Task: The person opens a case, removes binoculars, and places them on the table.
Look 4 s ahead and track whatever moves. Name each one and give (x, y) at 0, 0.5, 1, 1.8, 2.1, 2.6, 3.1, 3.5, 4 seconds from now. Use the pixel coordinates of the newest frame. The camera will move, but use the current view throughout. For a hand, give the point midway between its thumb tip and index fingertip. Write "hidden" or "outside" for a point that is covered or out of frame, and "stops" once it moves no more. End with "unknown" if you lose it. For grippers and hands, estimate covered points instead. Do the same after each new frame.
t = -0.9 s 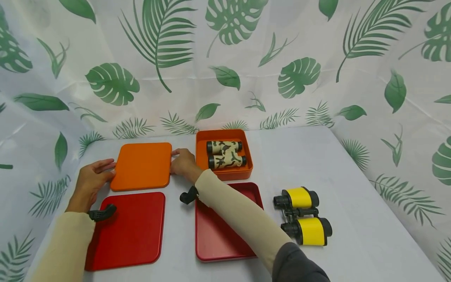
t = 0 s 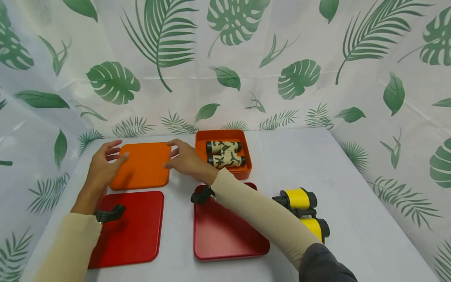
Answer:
left hand: (133, 145) (160, 137) (195, 140) (215, 148) (219, 151) stops
right hand: (174, 154) (200, 141) (228, 141) (242, 148) (241, 151) stops

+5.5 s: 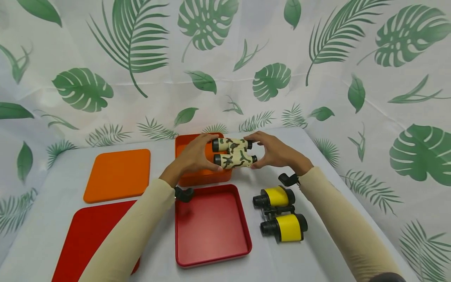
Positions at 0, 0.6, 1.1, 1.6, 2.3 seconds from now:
camouflage binoculars: (234, 153) (248, 152) (255, 153) (258, 154) (261, 157)
left hand: (228, 152) (243, 151) (250, 152) (254, 152) (256, 155)
right hand: (254, 153) (268, 153) (275, 154) (278, 154) (280, 157)

